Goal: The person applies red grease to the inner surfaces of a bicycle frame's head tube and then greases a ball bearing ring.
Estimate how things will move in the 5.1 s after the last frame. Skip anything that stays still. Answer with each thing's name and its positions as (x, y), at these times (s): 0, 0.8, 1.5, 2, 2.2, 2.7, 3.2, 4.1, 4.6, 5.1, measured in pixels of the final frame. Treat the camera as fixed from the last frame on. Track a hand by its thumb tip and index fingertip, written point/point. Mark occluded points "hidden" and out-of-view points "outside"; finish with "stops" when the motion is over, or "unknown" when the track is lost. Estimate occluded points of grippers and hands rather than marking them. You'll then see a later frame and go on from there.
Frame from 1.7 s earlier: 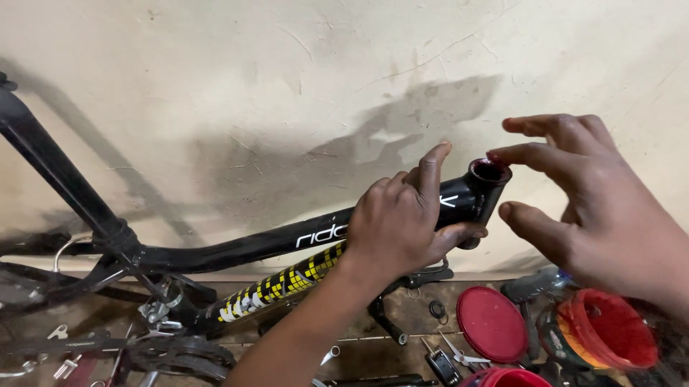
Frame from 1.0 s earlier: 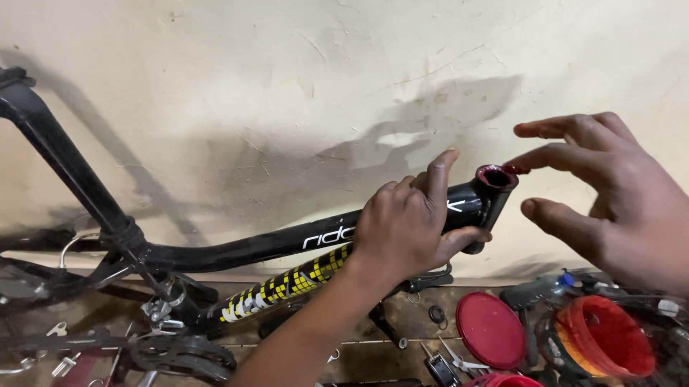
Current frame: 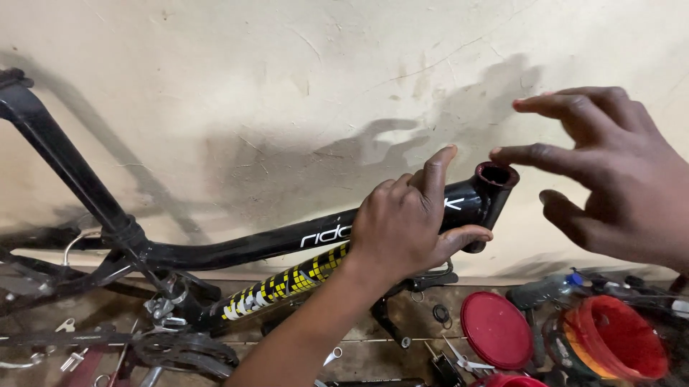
black bicycle frame with yellow checkered tube: (258, 246) (257, 247) (256, 247) (284, 245) (302, 251) (327, 253) (339, 255) stops
left hand: (492, 239)/(447, 143) (487, 239)/(441, 140) (491, 239)/(445, 144) (497, 227)/(443, 142) (503, 223)/(450, 151) (483, 221)/(440, 166) (516, 193)/(455, 156) (485, 206)/(470, 189) (481, 206)/(463, 192) (483, 207)/(465, 193)
right hand: (551, 194)/(496, 155) (555, 186)/(487, 165) (586, 207)/(556, 178) (556, 310)/(548, 262) (549, 331)/(508, 262) (551, 308)/(496, 253) (559, 299)/(507, 248) (513, 274)/(475, 233) (528, 277)/(482, 231) (545, 271)/(486, 228)

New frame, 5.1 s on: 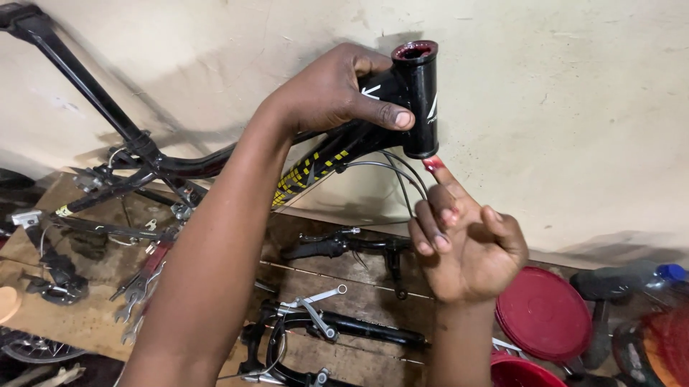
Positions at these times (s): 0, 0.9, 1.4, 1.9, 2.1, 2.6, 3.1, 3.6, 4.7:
right hand: (484, 215)/(432, 159) (472, 207)/(475, 160) (497, 212)/(473, 165) (496, 204)/(471, 170) (492, 206)/(446, 155) (495, 206)/(438, 153) (493, 200)/(465, 158) (479, 199)/(447, 162) (473, 187)/(435, 161)

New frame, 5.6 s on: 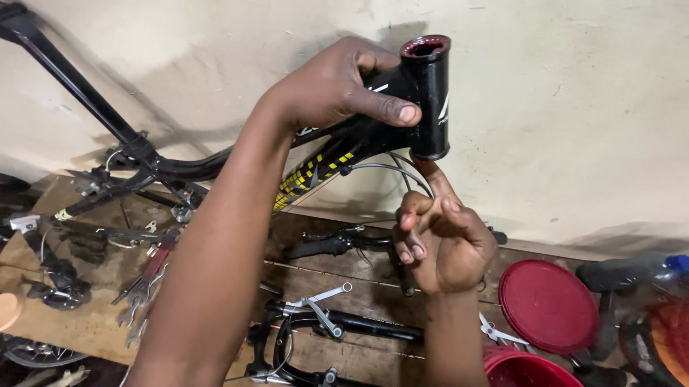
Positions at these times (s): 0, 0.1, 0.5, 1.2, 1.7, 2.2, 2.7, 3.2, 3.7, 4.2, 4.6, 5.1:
black bicycle frame with yellow checkered tube: (215, 163) (217, 164) (246, 153) (239, 160) (302, 166) (284, 152) (289, 152) (292, 155) (305, 162) (301, 158) stops
left hand: (415, 119)/(406, 111) (414, 119)/(391, 110) (428, 138)/(377, 85) (439, 93)/(395, 42) (431, 85)/(397, 54) (417, 82)/(377, 72) (418, 82)/(380, 78) (417, 80)/(380, 75) (423, 75)/(386, 70) (419, 73)/(373, 76) (434, 81)/(396, 78) (445, 88)/(398, 87)
right hand: (447, 206)/(415, 156) (454, 210)/(422, 154) (484, 243)/(459, 171) (451, 191)/(554, 133) (426, 177)/(496, 131) (392, 193)/(455, 127) (360, 195)/(419, 137) (453, 196)/(486, 141) (447, 189)/(451, 128) (431, 211)/(439, 147) (485, 156)/(424, 142) (499, 106)/(436, 112)

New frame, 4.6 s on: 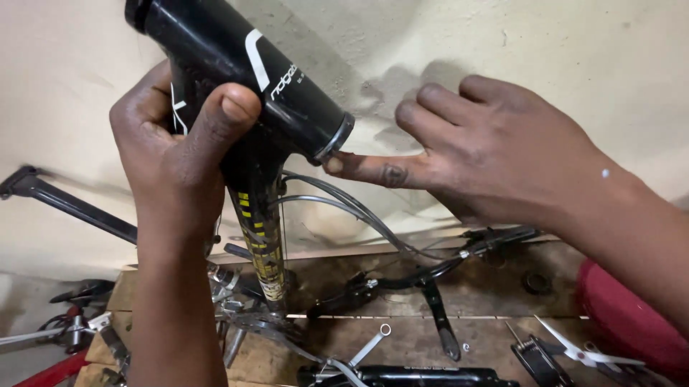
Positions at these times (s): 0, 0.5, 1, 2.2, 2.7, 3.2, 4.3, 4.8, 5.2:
black bicycle frame with yellow checkered tube: (256, 210) (279, 205) (280, 193) (258, 220) stops
left hand: (243, 89)/(234, 101) (254, 93)/(244, 110) (249, 92)/(237, 104) outside outside outside (339, 180)/(332, 165) (356, 174)/(336, 192) (361, 180)/(330, 201)
right hand: (428, 150)/(327, 161) (414, 83)/(333, 119) (408, 127)/(340, 147) outside outside outside (423, 179)/(377, 130) (412, 153)/(368, 135) (407, 174)/(385, 134)

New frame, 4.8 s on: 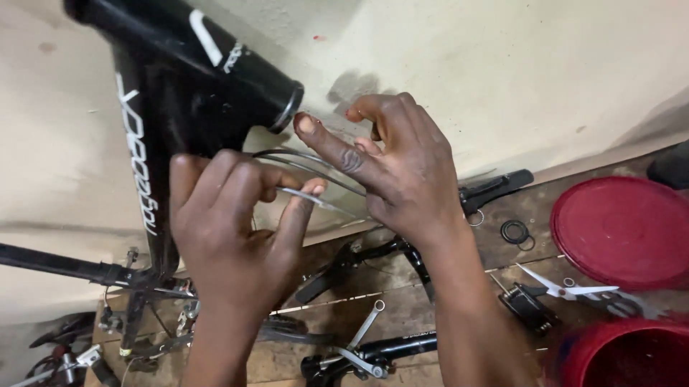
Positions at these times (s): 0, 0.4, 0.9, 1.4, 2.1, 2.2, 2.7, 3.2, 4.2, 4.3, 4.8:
ball bearing ring: (474, 217) (474, 217) (474, 217) (474, 217) hidden hidden hidden (468, 341) (419, 378) (420, 385) outside
left hand: (306, 174)/(286, 200) (312, 181)/(281, 212) (287, 199)/(267, 205) (361, 312)/(352, 323) (472, 252)/(472, 224) (471, 253)/(476, 218) (488, 250)/(477, 248) outside outside outside outside
right hand: (368, 133)/(311, 126) (366, 157)/(331, 121) (397, 153)/(327, 119) (578, 371)/(600, 286) (608, 357)/(606, 276) (617, 348)/(614, 268) (642, 356)/(630, 278) outside/(512, 322) outside outside outside

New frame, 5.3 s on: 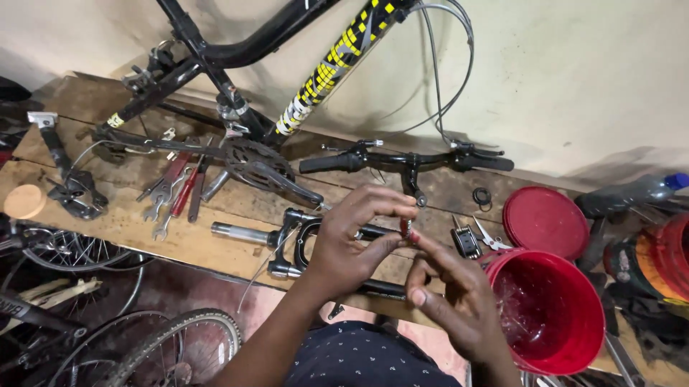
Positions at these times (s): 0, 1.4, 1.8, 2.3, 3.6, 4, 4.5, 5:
ball bearing ring: (407, 225) (461, 255) (505, 286) (512, 287) (493, 285) (481, 287) (456, 267) (421, 248)
left hand: (406, 235)/(412, 213) (464, 266)/(468, 241) (510, 302)/(507, 271) (515, 302)/(512, 271) (494, 301)/(494, 271) (485, 303)/(485, 279) (455, 285)/(457, 254) (412, 255)/(429, 237)
right hand: (410, 290)/(409, 229) (549, 297)/(529, 268) (535, 305)/(524, 281) (497, 304)/(480, 295) (533, 317)/(508, 301) (531, 326)/(503, 311) (513, 314)/(479, 272) (483, 297)/(448, 252)

